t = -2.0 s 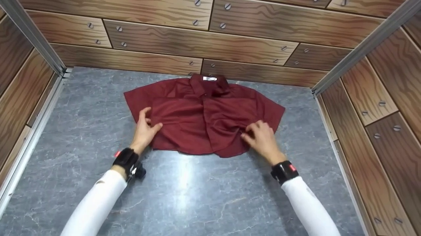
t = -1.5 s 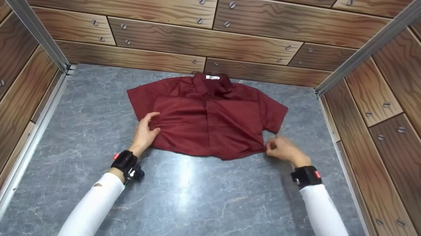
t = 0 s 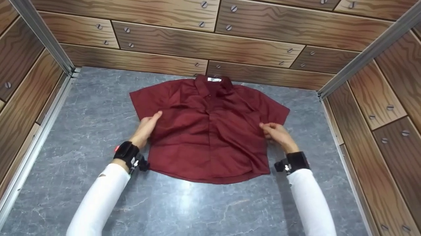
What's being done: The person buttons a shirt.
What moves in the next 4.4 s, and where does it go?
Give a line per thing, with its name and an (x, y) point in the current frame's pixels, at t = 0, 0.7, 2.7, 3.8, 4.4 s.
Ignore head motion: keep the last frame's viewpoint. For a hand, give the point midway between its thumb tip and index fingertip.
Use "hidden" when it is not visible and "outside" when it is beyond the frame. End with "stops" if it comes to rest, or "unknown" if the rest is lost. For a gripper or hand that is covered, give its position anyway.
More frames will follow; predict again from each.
dark red short-sleeved shirt: (210, 129) (210, 129) (211, 127) (208, 142) (208, 142)
left hand: (171, 121) (172, 112) (176, 135) (187, 156) (212, 107)
right hand: (265, 131) (264, 117) (259, 139) (233, 151) (228, 103)

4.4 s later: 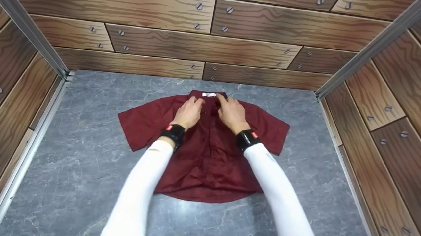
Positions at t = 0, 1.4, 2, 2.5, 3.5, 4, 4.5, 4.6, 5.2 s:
left hand: (209, 110) (204, 100) (209, 102) (203, 124) (210, 138) (207, 131) (211, 132) (211, 130) (205, 140)
right hand: (225, 105) (230, 99) (219, 123) (212, 154) (227, 139) (218, 122) (223, 115) (228, 111) (219, 122)

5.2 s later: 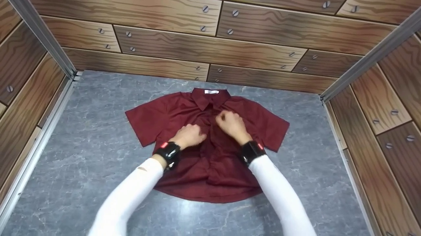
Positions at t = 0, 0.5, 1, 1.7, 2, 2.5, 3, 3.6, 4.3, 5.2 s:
dark red short-sleeved shirt: (209, 144) (208, 145) (208, 144) (208, 144) (209, 144) (208, 146) (208, 159) (209, 157) (209, 161) (210, 171)
left hand: (209, 141) (213, 155) (219, 155) (219, 165) (214, 153) (206, 150) (200, 140) (183, 126) (193, 134) (197, 135)
right hand: (223, 123) (226, 146) (228, 140) (224, 142) (223, 139) (226, 146) (237, 135) (245, 130) unknown

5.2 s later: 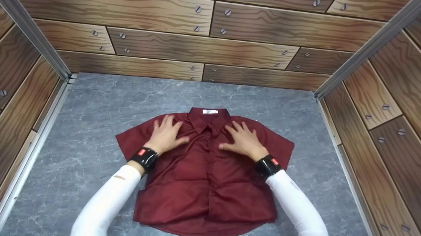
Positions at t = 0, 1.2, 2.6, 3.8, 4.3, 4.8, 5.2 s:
left hand: (193, 134) (211, 124) (212, 129) stops
right hand: (228, 138) (216, 127) (215, 127) (227, 131) (222, 129) (219, 130) (218, 130)

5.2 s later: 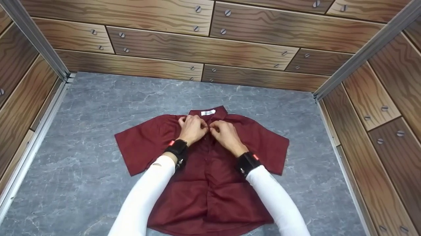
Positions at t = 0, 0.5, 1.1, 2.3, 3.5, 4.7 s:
left hand: (213, 132) (213, 130) (215, 126) (216, 124) stops

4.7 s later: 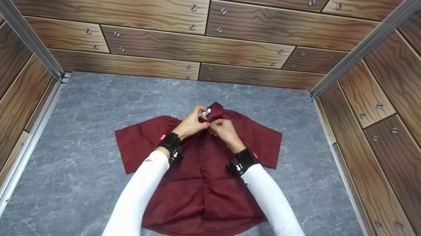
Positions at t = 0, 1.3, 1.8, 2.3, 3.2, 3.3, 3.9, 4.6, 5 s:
dark red short-sleeved shirt: (203, 169) (201, 168) (201, 168) (202, 168) (202, 163) (202, 163) (203, 164) (203, 160) (203, 160)
left hand: (213, 121) (204, 119) (192, 115) (178, 123) (193, 126) (198, 132) (202, 141) unknown
right hand: (216, 129) (223, 119) (233, 112) (243, 131) (223, 131) (220, 136) (220, 138) (216, 137) (216, 134)

